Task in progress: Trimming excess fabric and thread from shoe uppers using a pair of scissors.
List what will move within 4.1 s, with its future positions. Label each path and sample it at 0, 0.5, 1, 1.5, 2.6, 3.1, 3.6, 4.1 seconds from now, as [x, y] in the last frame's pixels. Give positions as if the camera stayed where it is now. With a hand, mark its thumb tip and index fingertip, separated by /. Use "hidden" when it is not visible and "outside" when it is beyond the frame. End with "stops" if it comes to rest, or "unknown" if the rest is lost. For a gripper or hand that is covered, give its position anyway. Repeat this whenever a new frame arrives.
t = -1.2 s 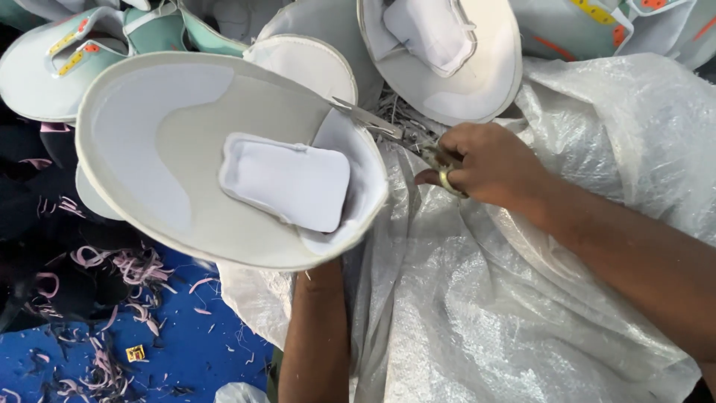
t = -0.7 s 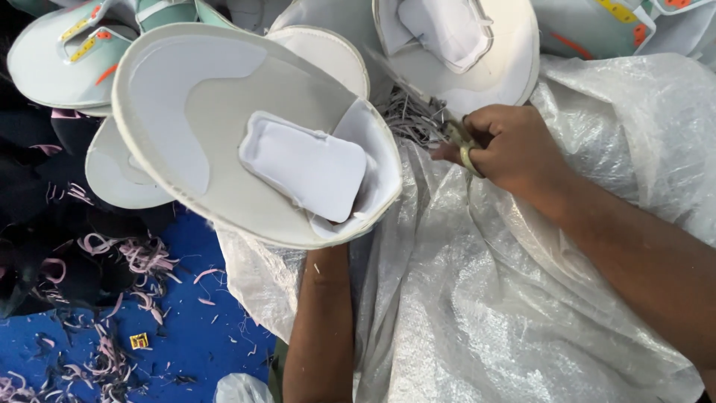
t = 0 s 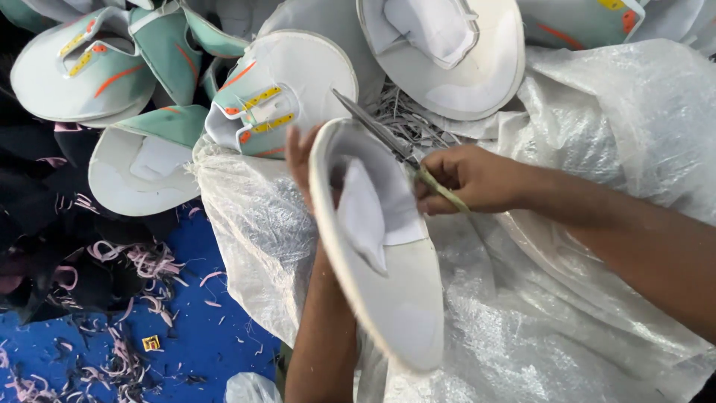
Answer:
white and mint shoe upper: [376, 241] [325, 195] [374, 232] [336, 245] [253, 78] [253, 63] [360, 52] [370, 49]
metal scissors with brass handles: [405, 157] [438, 113] [390, 174] [412, 153] [444, 74] [448, 127] [471, 106] [482, 78]
left hand: [315, 231]/[315, 210] [320, 227]/[320, 206] [323, 222]/[322, 201] [295, 230]/[292, 209] [249, 164]/[253, 145] [278, 168]/[295, 141] [393, 154]/[436, 133] [386, 152]/[430, 134]
right hand: [424, 212]/[423, 201] [426, 173]/[431, 157] [411, 202]/[422, 186] [439, 182]/[448, 129] [436, 135]/[451, 125] [431, 175]/[453, 126] [454, 169]/[460, 129] [464, 128]/[479, 124]

